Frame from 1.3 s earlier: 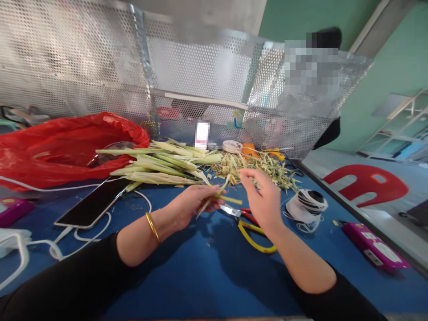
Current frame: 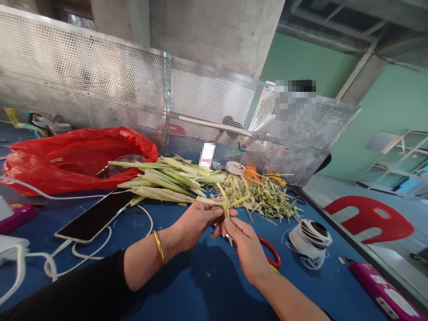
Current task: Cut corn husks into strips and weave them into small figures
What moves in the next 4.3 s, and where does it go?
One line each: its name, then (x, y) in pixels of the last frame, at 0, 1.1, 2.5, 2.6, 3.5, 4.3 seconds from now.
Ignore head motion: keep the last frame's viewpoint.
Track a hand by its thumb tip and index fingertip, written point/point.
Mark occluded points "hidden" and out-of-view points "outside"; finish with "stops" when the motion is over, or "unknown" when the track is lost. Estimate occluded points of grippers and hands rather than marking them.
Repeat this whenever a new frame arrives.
woven corn husk strip figure: (226, 205) (223, 208) (221, 212) (222, 212) (224, 222) (230, 242)
left hand: (229, 211)/(233, 211) (231, 215)/(226, 212) (232, 218)/(227, 223) (232, 217)/(226, 225) (233, 225)/(227, 231) (240, 241)/(227, 256)
right hand: (225, 218)/(225, 237) (225, 222)/(225, 234) (230, 222)/(231, 237) (229, 224)/(230, 240) (235, 212)/(233, 221) (230, 220)/(236, 231)

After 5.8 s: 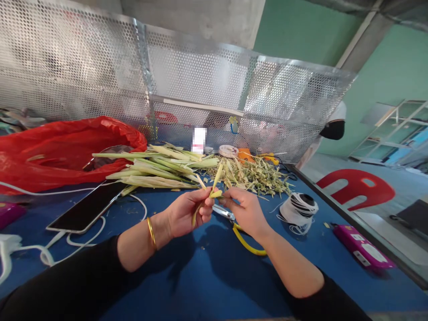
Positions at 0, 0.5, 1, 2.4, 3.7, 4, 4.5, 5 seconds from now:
left hand: (213, 192)/(215, 194) (218, 197)/(219, 199) (217, 198)/(222, 198) (216, 201)/(220, 207) (218, 208)/(224, 199) (218, 210)/(222, 204) (219, 202)/(223, 200) (210, 197)/(212, 196)
right hand: (220, 198)/(220, 207) (221, 197)/(220, 206) (224, 194)/(219, 192) (217, 208)/(212, 213) (208, 214)/(202, 217) (207, 218)/(203, 222) (223, 199)/(223, 204) (220, 201)/(212, 200)

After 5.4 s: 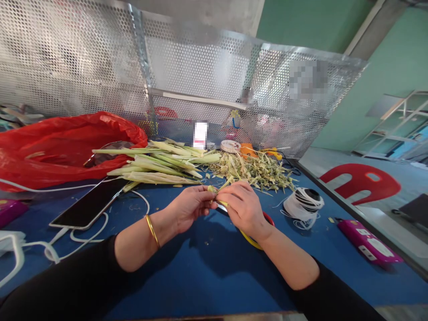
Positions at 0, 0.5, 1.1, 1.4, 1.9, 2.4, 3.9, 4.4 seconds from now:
woven corn husk strip figure: (213, 191) (220, 190) (219, 190) (218, 188) (219, 195) (219, 199) (212, 192) (219, 191)
left hand: (219, 197)/(217, 195) (225, 196)/(226, 197) (228, 196)/(224, 191) (223, 192)/(214, 190) (223, 197)/(223, 196) (220, 202)/(222, 203) (215, 186)/(212, 191) (224, 189)/(221, 191)
right hand: (223, 199)/(215, 201) (224, 192)/(228, 196) (224, 192)/(230, 194) (224, 192)/(226, 192) (227, 193)/(220, 188) (224, 197)/(223, 202) (223, 198)/(215, 198) (225, 191)/(226, 192)

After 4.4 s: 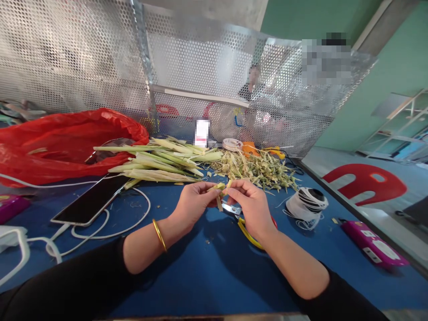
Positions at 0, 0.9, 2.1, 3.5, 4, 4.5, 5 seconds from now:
woven corn husk strip figure: (221, 190) (222, 194) (226, 204) (227, 211) (223, 204) (214, 188) (220, 185)
left hand: (226, 187)/(223, 189) (223, 196)/(226, 195) (231, 206)/(231, 207) (236, 206)/(232, 214) (232, 201)/(228, 205) (219, 183)/(218, 188) (227, 190)/(226, 193)
right hand: (227, 189)/(228, 191) (223, 191)/(227, 198) (229, 190)/(232, 196) (226, 190)/(228, 197) (225, 192)/(227, 197) (240, 181)/(236, 181) (217, 196)/(213, 199)

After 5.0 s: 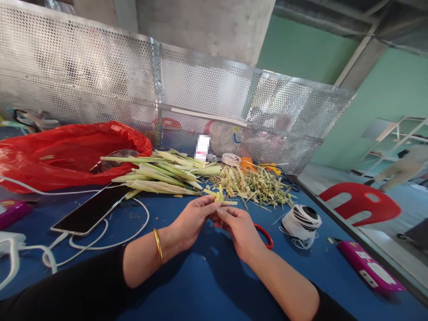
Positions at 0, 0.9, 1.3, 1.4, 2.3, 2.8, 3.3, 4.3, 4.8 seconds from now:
woven corn husk strip figure: (219, 199) (216, 201) (212, 195) (216, 199) (216, 205) (219, 216) (220, 215) (222, 232) (218, 213)
left hand: (226, 205)/(224, 208) (222, 203)/(219, 206) (217, 194)/(216, 198) (220, 196)/(218, 201) (223, 206)/(217, 210) (228, 210)/(223, 222) (229, 219)/(223, 224) (234, 233)/(226, 242) (222, 200)/(227, 215)
right hand: (216, 209)/(213, 213) (211, 218)/(216, 231) (220, 204)/(223, 217) (222, 203)/(226, 217) (225, 203)/(225, 220) (223, 205)/(225, 214) (228, 203)/(231, 214) (221, 212)/(224, 218) (229, 197)/(226, 204)

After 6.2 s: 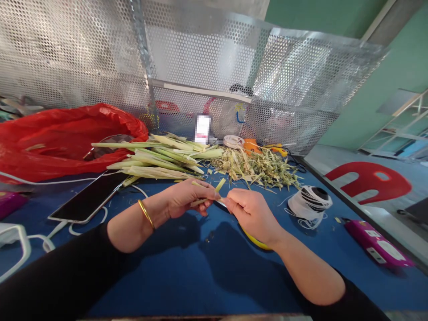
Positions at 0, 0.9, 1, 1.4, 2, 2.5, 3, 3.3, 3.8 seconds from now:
woven corn husk strip figure: (214, 193) (218, 204) (219, 204) (225, 218) (227, 225) (218, 180) (220, 185) (221, 185) (218, 187)
left hand: (225, 197)/(214, 201) (230, 208)/(222, 215) (231, 207)/(221, 215) (235, 212)/(218, 223) (235, 223)/(221, 233) (220, 184)/(224, 180) (228, 190)/(226, 194) (226, 186)/(225, 187) (228, 190)/(224, 195)
right hand: (225, 199)/(238, 215) (227, 194)/(234, 205) (227, 193)/(228, 201) (223, 197)/(225, 204) (224, 198)/(227, 208) (244, 179)/(242, 184) (219, 198)/(220, 212) (219, 200)/(220, 212) (224, 195)/(229, 210)

